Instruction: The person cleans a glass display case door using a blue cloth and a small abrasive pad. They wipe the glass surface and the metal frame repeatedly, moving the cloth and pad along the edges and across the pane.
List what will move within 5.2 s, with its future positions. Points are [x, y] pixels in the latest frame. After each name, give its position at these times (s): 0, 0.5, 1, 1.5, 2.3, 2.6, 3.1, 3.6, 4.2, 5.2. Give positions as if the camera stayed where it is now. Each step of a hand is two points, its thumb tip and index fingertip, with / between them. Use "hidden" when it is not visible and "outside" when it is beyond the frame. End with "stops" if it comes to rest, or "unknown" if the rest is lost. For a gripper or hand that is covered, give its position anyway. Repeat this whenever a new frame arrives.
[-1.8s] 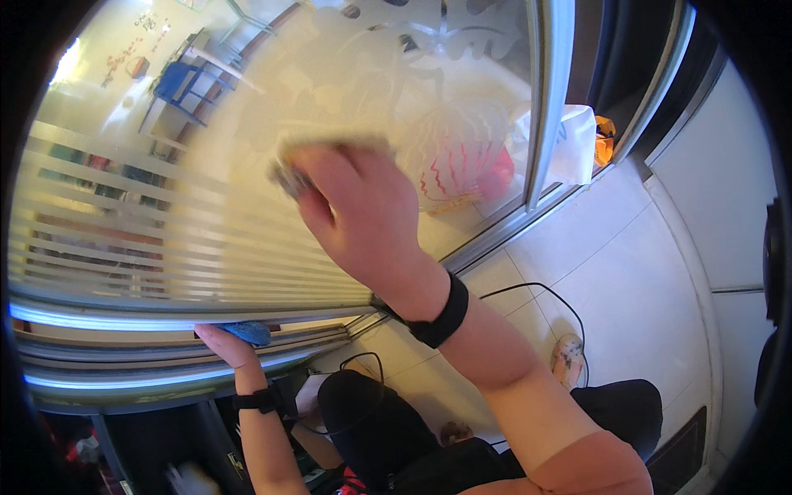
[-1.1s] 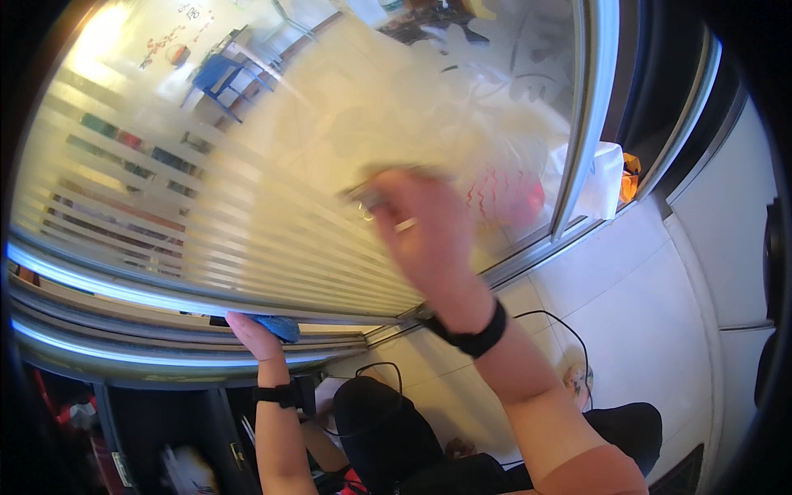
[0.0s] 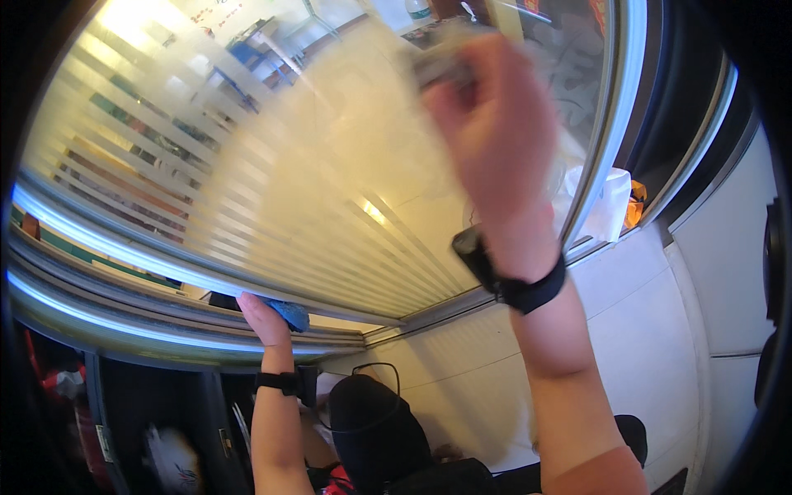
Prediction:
small gray-beige cleaning pad: [443, 59] [402, 74] [435, 64] [329, 161] [502, 245] [526, 216] [531, 274] [541, 264] [460, 300] [524, 270]
blue cloth: [290, 313] [290, 313] [293, 312] [291, 314] [271, 315] [269, 314] [264, 316] [257, 323] stops
left hand: [243, 293]/[244, 278] [242, 292]/[244, 277] [246, 291]/[247, 276] [243, 291]/[244, 276] [224, 293]/[227, 282] [222, 291]/[222, 278] [217, 294]/[213, 287] [210, 301]/[216, 282] [211, 300]/[209, 285] [205, 301]/[217, 281]
right hand: [416, 99]/[433, 72] [391, 123]/[397, 92] [432, 85]/[455, 73] [331, 197]/[329, 174] [504, 250]/[511, 246] [527, 223]/[531, 219] [545, 266]/[548, 266] [548, 259]/[548, 265] [470, 294]/[474, 298] [530, 267]/[532, 270]

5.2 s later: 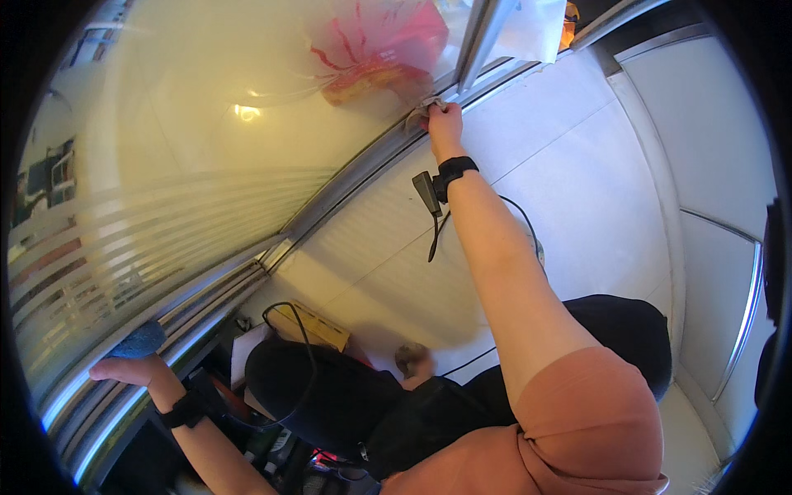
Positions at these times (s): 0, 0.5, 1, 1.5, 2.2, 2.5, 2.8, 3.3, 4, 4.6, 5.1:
small gray-beige cleaning pad: [423, 113] [383, 145] [314, 209] [440, 102] [382, 125] [376, 127] [287, 175] [322, 155] [367, 130] [382, 128] [383, 101]
blue cloth: [139, 342] [140, 343] [141, 341] [138, 343] [138, 337] [137, 335] [137, 335] [138, 333] [136, 327] [134, 323] [137, 308]
left hand: [90, 370]/[91, 328] [91, 374]/[87, 320] [90, 374]/[86, 328] [90, 370]/[85, 315] [90, 368]/[86, 321] [90, 360]/[84, 310] [90, 371]/[78, 321] [88, 363]/[75, 317] [85, 354]/[82, 320] [82, 354]/[75, 312] [79, 335]/[80, 297]
right hand: [430, 107]/[433, 110] [391, 138]/[398, 141] [326, 195]/[335, 193] [438, 99]/[441, 101] [381, 119]/[390, 112] [377, 116]/[382, 111] [303, 165]/[311, 149] [346, 139]/[351, 131] [376, 113]/[383, 109] [375, 121]/[376, 121] [375, 88]/[380, 85]

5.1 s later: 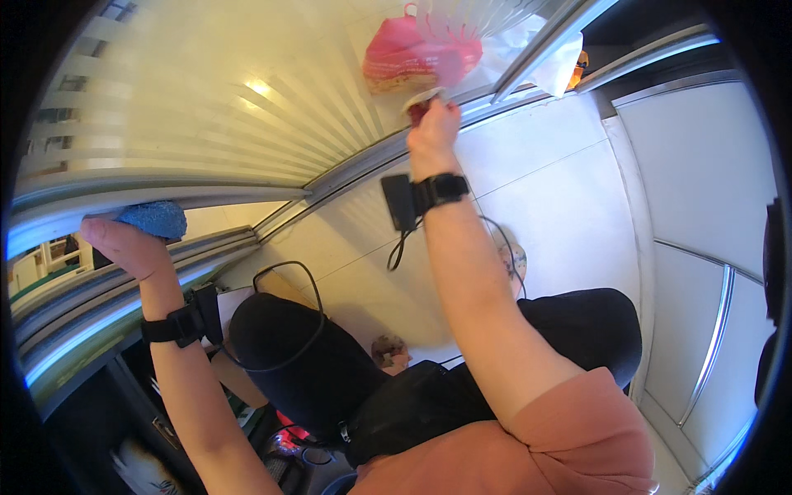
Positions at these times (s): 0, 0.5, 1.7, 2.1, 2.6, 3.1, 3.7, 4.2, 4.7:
small gray-beige cleaning pad: [421, 103] [438, 83] [323, 152] [287, 167] [426, 120] [318, 178] [358, 156] [317, 179] [318, 175]
blue cloth: [155, 220] [165, 204] [174, 198] [174, 201] [170, 201] [169, 210] stops
left hand: [87, 224]/[94, 195] [92, 205]/[105, 173] [100, 189]/[110, 169] [96, 201]/[107, 176] [93, 200]/[104, 172] [93, 213]/[100, 179] [98, 211]/[102, 179] stops
right hand: [418, 91]/[421, 90] [433, 79]/[435, 82] [325, 146]/[328, 144] [301, 159]/[303, 154] [416, 120]/[419, 116] [334, 160]/[333, 157] [358, 151]/[357, 143] [333, 164]/[330, 162] [329, 161]/[331, 158]

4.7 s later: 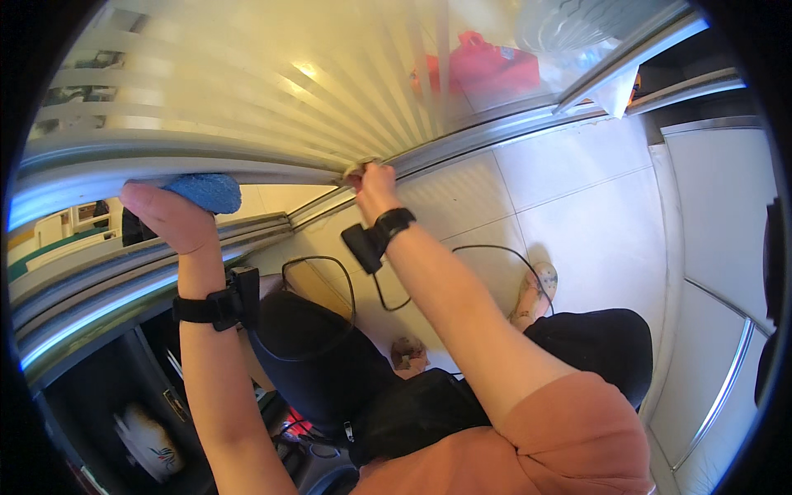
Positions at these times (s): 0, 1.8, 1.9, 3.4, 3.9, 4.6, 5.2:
small gray-beige cleaning pad: [358, 171] [384, 148] [381, 139] [504, 128] [539, 95] [582, 3] [537, 156]
blue cloth: [205, 193] [204, 190] [202, 190] [168, 226] [159, 237] stops
left hand: [127, 189]/[132, 160] [124, 182]/[132, 155] [124, 183]/[134, 155] [110, 215]/[106, 205] [104, 231]/[102, 217] stops
right hand: [370, 158]/[372, 155] [388, 128]/[393, 125] [384, 122]/[388, 118] [515, 121]/[516, 116] [541, 92]/[543, 88] [588, 34]/[594, 25] [545, 151]/[544, 148]

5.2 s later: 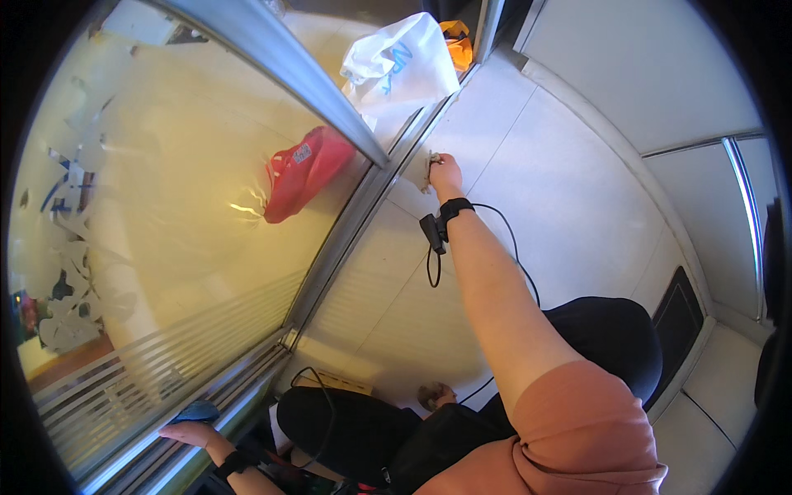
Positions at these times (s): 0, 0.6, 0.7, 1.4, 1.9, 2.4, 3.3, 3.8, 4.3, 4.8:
small gray-beige cleaning pad: [428, 168] [364, 204] [353, 223] [363, 202] [389, 168] [389, 166] [418, 134] [360, 209] [340, 242] [307, 306]
left hand: [158, 425]/[154, 422] [161, 433]/[160, 425] [160, 435]/[160, 426] [156, 431]/[156, 418] [158, 432]/[162, 425] [156, 430]/[160, 418] [161, 434]/[156, 426] [177, 447]/[153, 431] [162, 435]/[157, 412] [165, 436]/[153, 412]
right hand: [431, 159]/[431, 156] [369, 206]/[373, 204] [359, 221]/[362, 220] [371, 184]/[374, 185] [395, 159]/[394, 158] [393, 158]/[392, 154] [421, 142]/[420, 135] [364, 216]/[368, 213] [351, 246]/[351, 245] [320, 309]/[322, 307]

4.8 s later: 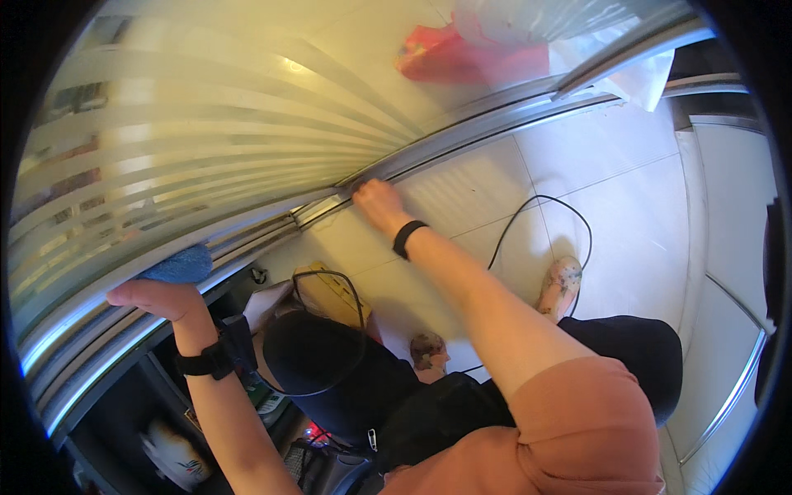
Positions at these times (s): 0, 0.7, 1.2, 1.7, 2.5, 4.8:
small gray-beige cleaning pad: [354, 188] [536, 115] [392, 156] [419, 144] [528, 104] [522, 103]
left hand: [106, 293]/[103, 246] [104, 276]/[107, 234] [110, 275]/[112, 236] [104, 283]/[107, 237] [114, 285]/[106, 271] [110, 269]/[111, 238]
right hand: [367, 198]/[369, 198] [535, 115]/[536, 116] [397, 155]/[409, 157] [422, 145]/[431, 148] [528, 102]/[529, 110] [523, 96]/[523, 105]

